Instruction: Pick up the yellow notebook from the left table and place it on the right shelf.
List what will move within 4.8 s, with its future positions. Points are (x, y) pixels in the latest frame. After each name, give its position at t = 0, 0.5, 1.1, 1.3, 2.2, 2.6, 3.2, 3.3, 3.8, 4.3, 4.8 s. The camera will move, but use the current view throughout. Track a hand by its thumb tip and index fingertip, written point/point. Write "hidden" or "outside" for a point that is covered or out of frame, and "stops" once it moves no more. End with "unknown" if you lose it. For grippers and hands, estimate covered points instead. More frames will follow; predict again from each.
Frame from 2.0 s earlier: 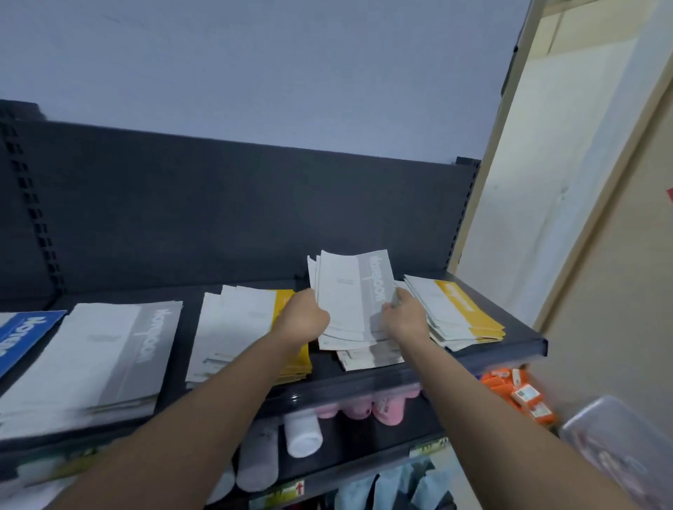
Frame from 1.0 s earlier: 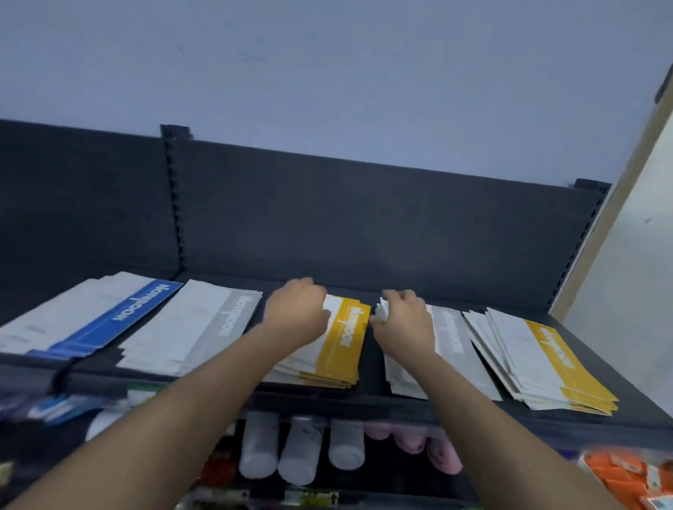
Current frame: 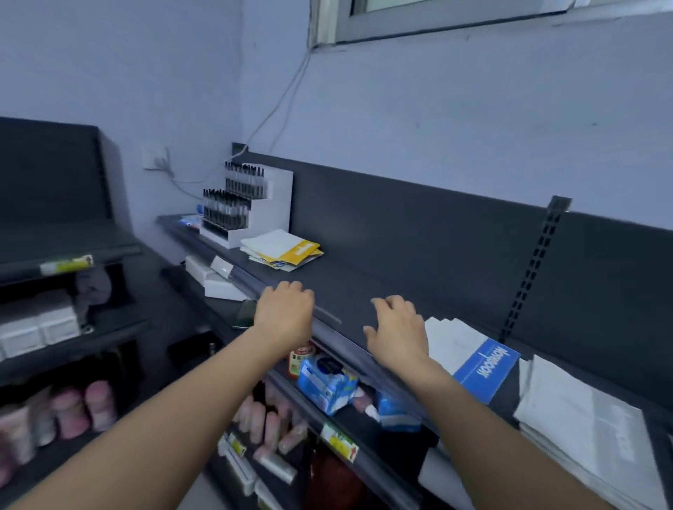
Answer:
yellow-striped notebook bunch: (282, 247) (282, 247) (282, 247) (282, 244) (286, 246) (292, 250) (300, 238) (301, 238) (318, 237) (349, 266) (438, 305)
left hand: (305, 310)/(307, 296) (252, 274)/(253, 266) (257, 246)/(252, 242) (260, 245)/(253, 239) (274, 246)/(267, 248) (270, 243)/(278, 241) (278, 237)/(274, 242) (283, 237)/(274, 237) (302, 230)/(293, 236) (322, 259)/(325, 271) (407, 296)/(406, 307)
right hand: (365, 322)/(373, 296) (299, 280)/(307, 263) (286, 257)/(296, 250) (287, 255)/(299, 252) (298, 256)/(302, 259) (310, 257)/(314, 257) (320, 250)/(319, 248) (323, 246)/(322, 246) (341, 253)/(343, 244) (373, 285)/(376, 275) (472, 330)/(476, 319)

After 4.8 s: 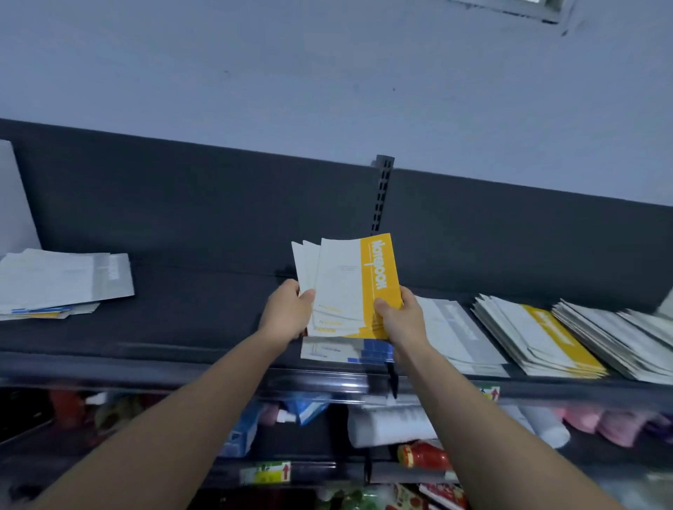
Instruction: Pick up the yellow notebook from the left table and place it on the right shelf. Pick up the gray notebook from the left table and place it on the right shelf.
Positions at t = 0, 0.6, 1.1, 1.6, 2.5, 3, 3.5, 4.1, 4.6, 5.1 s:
yellow-striped notebook bunch: (347, 287) (469, 296) (522, 311) (528, 326) stops
left hand: (308, 289)/(308, 300) (435, 294)/(428, 304) (496, 302)/(493, 317) (515, 320)/(495, 327) (430, 297)/(413, 292) (240, 318)/(217, 309) (61, 333)/(38, 322) (3, 302)/outside (15, 284)/(16, 282) (27, 276)/(18, 275)
right hand: (380, 299)/(380, 287) (508, 309)/(508, 299) (563, 326)/(562, 317) (569, 334)/(572, 332) (473, 298)/(466, 276) (291, 315)/(287, 288) (144, 318)/(149, 293) (94, 295)/(111, 282) (92, 276)/(90, 271) (104, 273)/(109, 267)

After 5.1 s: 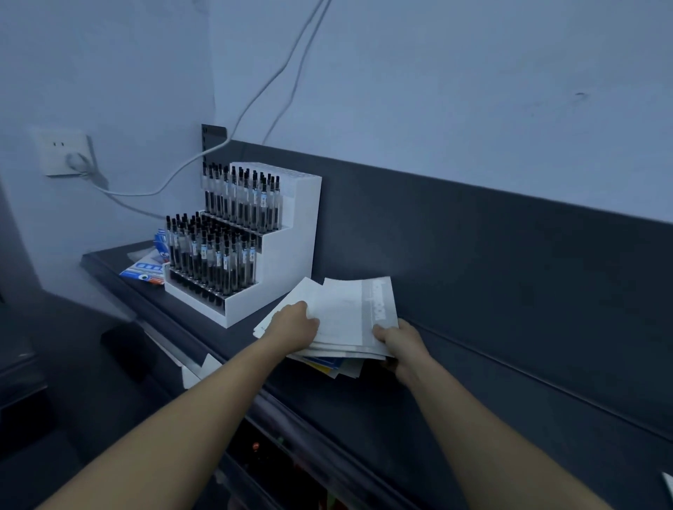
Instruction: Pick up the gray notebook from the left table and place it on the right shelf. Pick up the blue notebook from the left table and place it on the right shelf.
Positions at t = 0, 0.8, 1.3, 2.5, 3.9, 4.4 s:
gray-striped notebook bunch: (345, 315) (470, 334) outside hidden hidden hidden
left hand: (313, 316)/(304, 307) (422, 328)/(416, 331) (650, 447)/(646, 454) outside (509, 492)/(466, 448) (304, 380)/(287, 358)
right hand: (373, 330)/(374, 321) (509, 355)/(509, 346) outside outside outside/(587, 452) (372, 398)/(377, 369)

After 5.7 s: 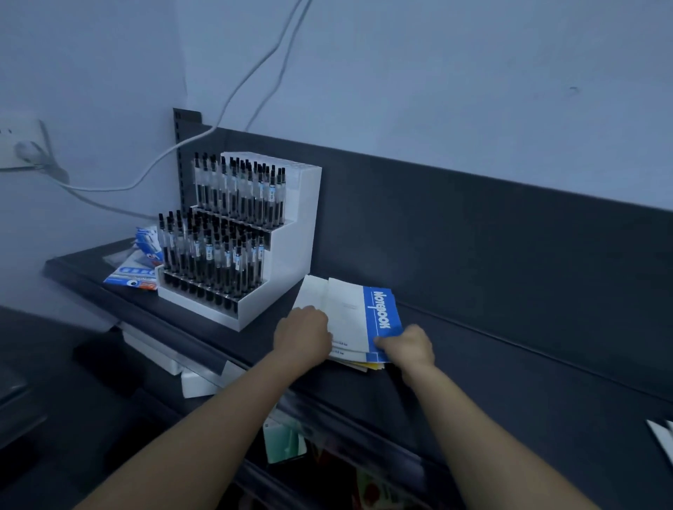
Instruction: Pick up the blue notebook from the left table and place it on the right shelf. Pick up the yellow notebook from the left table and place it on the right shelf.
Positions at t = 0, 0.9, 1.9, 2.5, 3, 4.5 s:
blue-striped notebook bunch: (352, 319) (427, 305) outside outside outside outside
yellow-striped notebook bunch: hidden (324, 310) (324, 310) (324, 310) (324, 310) (353, 319)
left hand: (326, 325)/(317, 336) (382, 309)/(379, 331) outside outside (625, 455)/(586, 438) (319, 322)/(329, 319)
right hand: (379, 340)/(393, 340) (463, 326)/(462, 323) outside outside outside (384, 333)/(395, 323)

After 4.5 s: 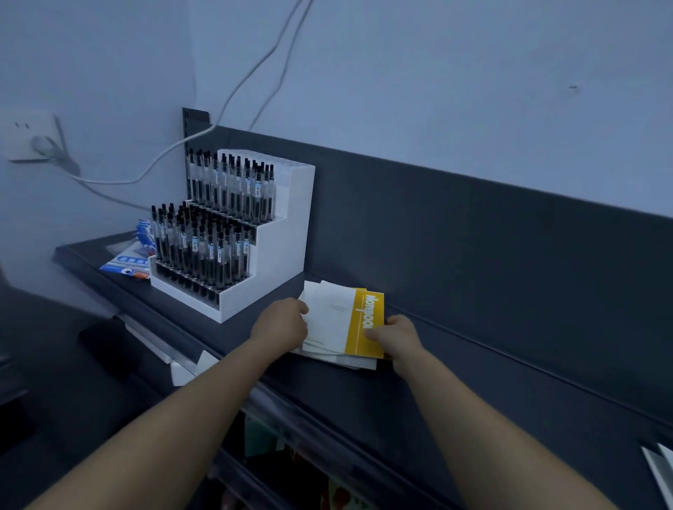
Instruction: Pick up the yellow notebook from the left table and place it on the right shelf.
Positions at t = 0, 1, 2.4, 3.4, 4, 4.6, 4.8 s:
yellow-striped notebook bunch: (342, 320) (355, 316) outside hidden hidden hidden hidden
left hand: (300, 319)/(311, 317) (325, 312)/(316, 332) outside unknown
right hand: (366, 334)/(379, 325) (394, 327)/(398, 329) outside unknown

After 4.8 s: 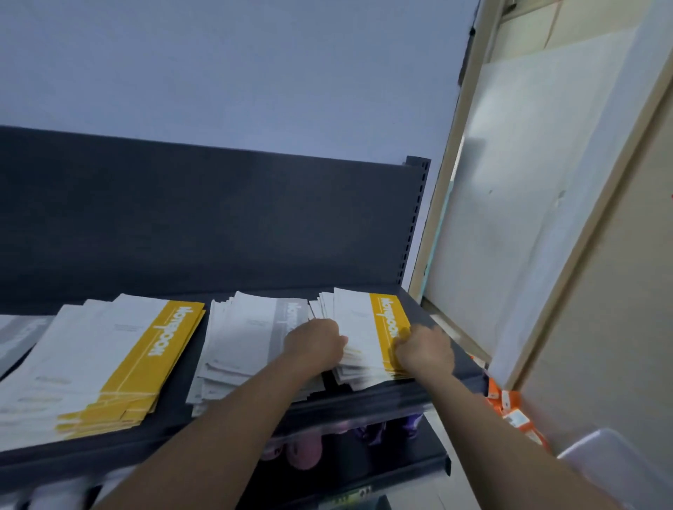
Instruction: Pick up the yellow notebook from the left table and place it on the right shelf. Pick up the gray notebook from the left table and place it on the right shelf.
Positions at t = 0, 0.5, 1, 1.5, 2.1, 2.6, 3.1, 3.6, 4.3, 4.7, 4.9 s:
left hand: (340, 330)/(328, 337) (216, 308)/(214, 303) outside unknown
right hand: (402, 336)/(411, 335) (275, 307)/(282, 285) outside outside unknown

